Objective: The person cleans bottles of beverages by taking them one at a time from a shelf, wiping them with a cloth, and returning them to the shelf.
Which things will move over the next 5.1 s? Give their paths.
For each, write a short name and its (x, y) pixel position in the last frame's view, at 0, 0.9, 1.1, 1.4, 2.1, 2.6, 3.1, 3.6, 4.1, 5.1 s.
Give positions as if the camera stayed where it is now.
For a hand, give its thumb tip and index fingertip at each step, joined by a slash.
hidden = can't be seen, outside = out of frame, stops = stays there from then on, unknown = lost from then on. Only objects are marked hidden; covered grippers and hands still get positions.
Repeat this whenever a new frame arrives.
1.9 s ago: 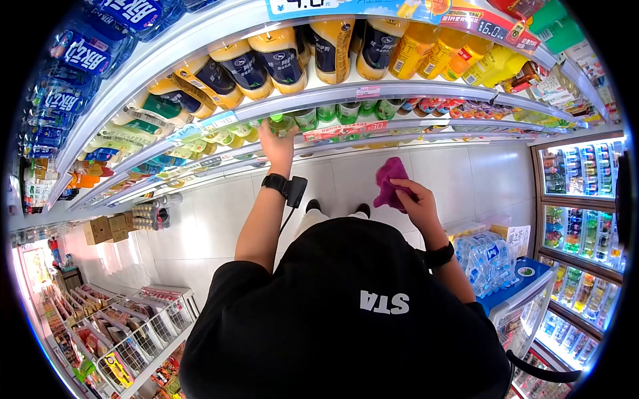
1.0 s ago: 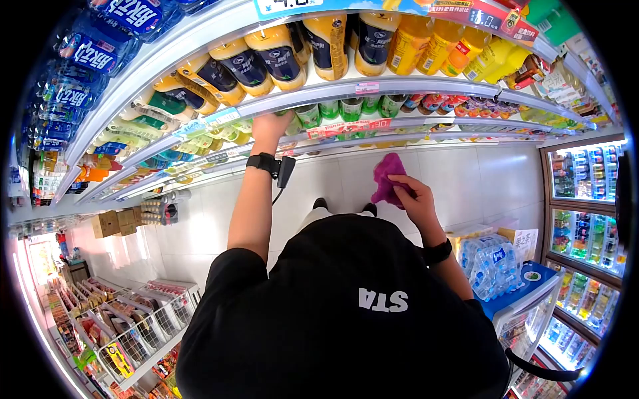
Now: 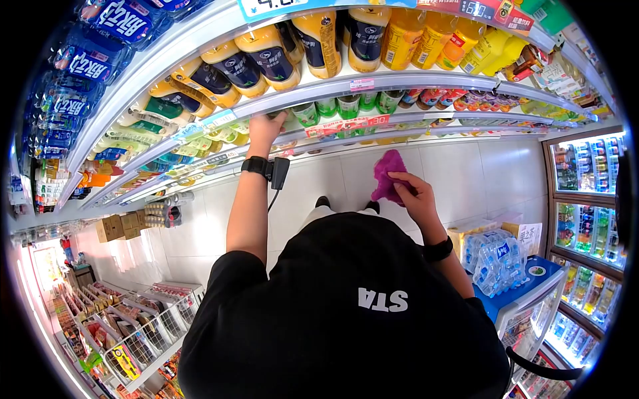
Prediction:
purple cleaning cloth: (388, 176) (391, 177) (393, 177) (394, 176) (315, 128) (358, 185) (337, 153) (287, 128) (252, 105) (245, 112)
green-capped green tea bottle: (306, 115) (304, 114) (303, 114) (311, 124) (325, 180) (270, 190) (300, 182) (299, 194) (266, 172) (261, 183)
left hand: (286, 109)/(277, 109) (309, 111)/(292, 104) (311, 113)/(294, 101) (317, 131)/(308, 107) (272, 135)/(310, 118) (202, 197)/(236, 153) (236, 170)/(270, 133) (248, 166)/(253, 117) (230, 177)/(270, 143) (202, 189)/(274, 166)
right hand: (397, 183)/(390, 172) (399, 184)/(392, 173) (402, 183)/(395, 173) (403, 184)/(396, 174) (342, 149)/(319, 127) (366, 176)/(345, 167) (353, 164)/(335, 139) (280, 146)/(283, 111) (259, 145)/(245, 113) (266, 124)/(246, 100)

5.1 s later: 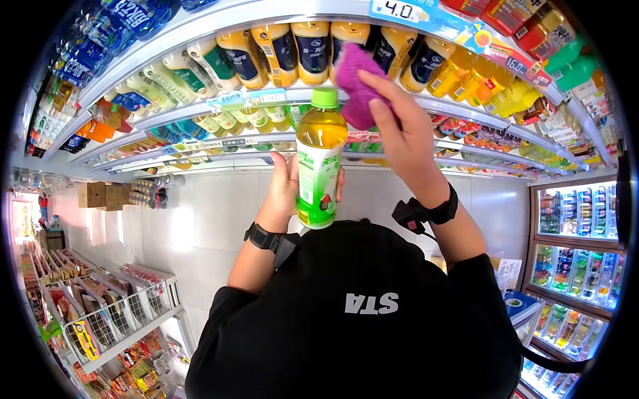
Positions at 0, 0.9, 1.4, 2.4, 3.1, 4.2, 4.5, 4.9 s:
purple cleaning cloth: (357, 84) (360, 122) (374, 129) (368, 119) (348, 167) (425, 204) stops
green-capped green tea bottle: (321, 160) (336, 170) (339, 159) (330, 143) (312, 126) (335, 118) stops
left hand: (264, 148)/(338, 147) (291, 163)/(343, 147) (343, 179)/(330, 133) (342, 165)/(308, 121) (333, 153)/(283, 106) (350, 123)/(330, 105) (353, 114)/(327, 98) (364, 118)/(348, 107)
right hand: (374, 100)/(362, 74) (378, 137)/(365, 116) (389, 132)/(375, 116) (384, 132)/(371, 107) (359, 166)/(341, 154) (435, 199)/(431, 191) stops

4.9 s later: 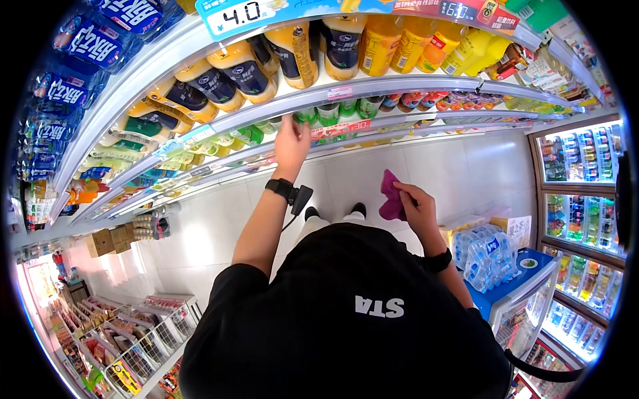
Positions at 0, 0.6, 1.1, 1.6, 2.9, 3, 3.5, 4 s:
purple cleaning cloth: (391, 197) (393, 195) (390, 196) (349, 152) (333, 197) (330, 175) (249, 161) (330, 136)
green-capped green tea bottle: (307, 117) (307, 117) (308, 125) (312, 167) (270, 146) (263, 150) (282, 164) (305, 161)
left hand: (304, 121)/(285, 115) (309, 98)/(303, 95) (321, 130)/(307, 123) (308, 155)/(295, 144) (235, 151)/(276, 116) (218, 155)/(273, 121) (234, 173)/(274, 134) (285, 171)/(297, 137)
right hand: (403, 190)/(397, 182) (403, 189)/(397, 181) (401, 188)/(394, 180) (375, 161)/(364, 147) (315, 150)/(309, 152) (326, 146)/(321, 144) (286, 196)/(253, 188) (333, 129)/(322, 94)

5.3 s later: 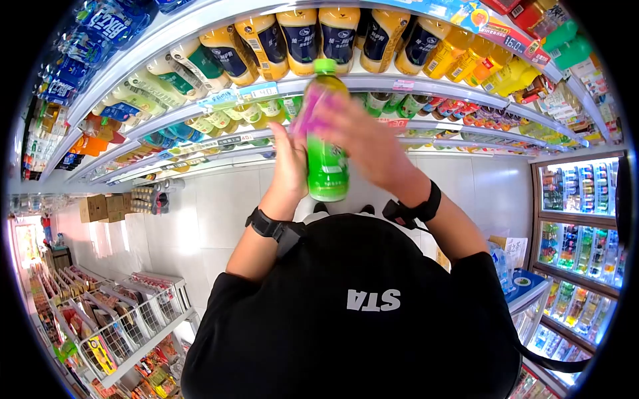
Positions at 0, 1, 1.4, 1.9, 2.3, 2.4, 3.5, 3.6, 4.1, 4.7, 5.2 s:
purple cleaning cloth: (313, 112) (460, 187) (458, 178) (456, 171) (458, 171) (459, 172) (465, 169) (466, 169) (467, 165) (451, 128) (456, 157)
green-capped green tea bottle: (326, 135) (335, 118) (342, 113) (341, 110) stops
green-capped green tea bottle: (381, 103) (381, 103) (381, 103) (381, 103) (381, 103) (381, 103) (377, 102) (378, 102) (392, 110) (451, 120) (445, 122)
left hand: (267, 116)/(318, 99) (369, 121)/(358, 100) (369, 110)/(351, 93) (375, 99)/(346, 91) (360, 91)/(349, 93) (359, 90)/(355, 92) (392, 93)/(379, 93) (395, 92)/(382, 92) (401, 110)/(392, 103) (451, 98)/(442, 93) (484, 113)/(461, 78)
right hand: (345, 145)/(320, 135) (465, 180)/(458, 173) (462, 172)/(455, 165) (461, 165)/(454, 158) (463, 165)/(457, 159) (464, 166)/(458, 159) (471, 164)/(465, 156) (471, 164)/(465, 157) (472, 159)/(465, 152) (456, 125)/(444, 114) (451, 124)/(434, 125)

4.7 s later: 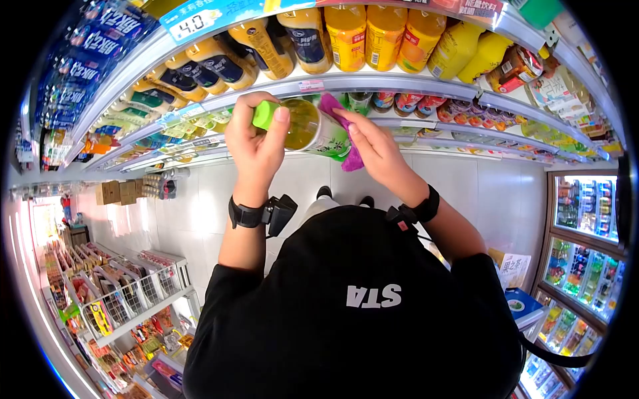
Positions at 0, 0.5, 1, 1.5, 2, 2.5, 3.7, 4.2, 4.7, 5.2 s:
purple cleaning cloth: (343, 132) (374, 165) (362, 180) (237, 157) (211, 138) (211, 176) (417, 178) (409, 170) (413, 170) (429, 202)
green-capped green tea bottle: (308, 128) (333, 125) (291, 117) (264, 137) (249, 158) (246, 154) (316, 111) (315, 108) stops
left hand: (285, 104)/(275, 101) (326, 113)/(305, 74) (314, 133)/(278, 104) (214, 145)/(259, 118) (217, 158)/(244, 135) (189, 154)/(240, 133) (326, 109)/(312, 97) (325, 107)/(307, 93) (329, 103)/(305, 99) (321, 126)/(315, 122)
right hand: (348, 128)/(336, 116) (366, 125)/(341, 129) (354, 143)/(336, 148) (268, 168)/(244, 157) (231, 157)/(213, 145) (237, 183)/(219, 174) (424, 172)/(418, 164) (417, 166)/(410, 157) (421, 165)/(415, 157) (421, 187)/(427, 191)

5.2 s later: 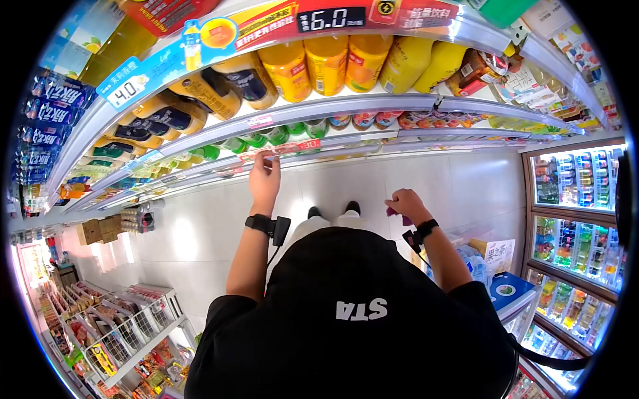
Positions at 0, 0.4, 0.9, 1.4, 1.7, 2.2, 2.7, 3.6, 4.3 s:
purple cleaning cloth: (397, 213) (380, 239) (383, 234) (403, 227) (412, 236) (413, 235) (412, 235) (354, 175) (361, 183)
green-capped green tea bottle: (297, 129) (297, 129) (297, 129) (297, 129) (295, 130) (292, 133) (291, 142) (311, 174) (305, 144)
left hand: (277, 156)/(271, 152) (259, 170)/(260, 168) (267, 159)/(267, 152) (295, 119)/(293, 118) (293, 115)/(287, 111) (302, 126)/(289, 124) (298, 145)/(286, 139) (286, 176)/(274, 172) (312, 156)/(306, 126)
right hand: (388, 200)/(395, 203) (366, 228)/(369, 229) (369, 226)/(372, 227) (400, 221)/(401, 224) (406, 228)/(406, 231) (406, 225)/(406, 228) (405, 225)/(406, 228) (346, 197)/(344, 151) (371, 161)/(359, 149)

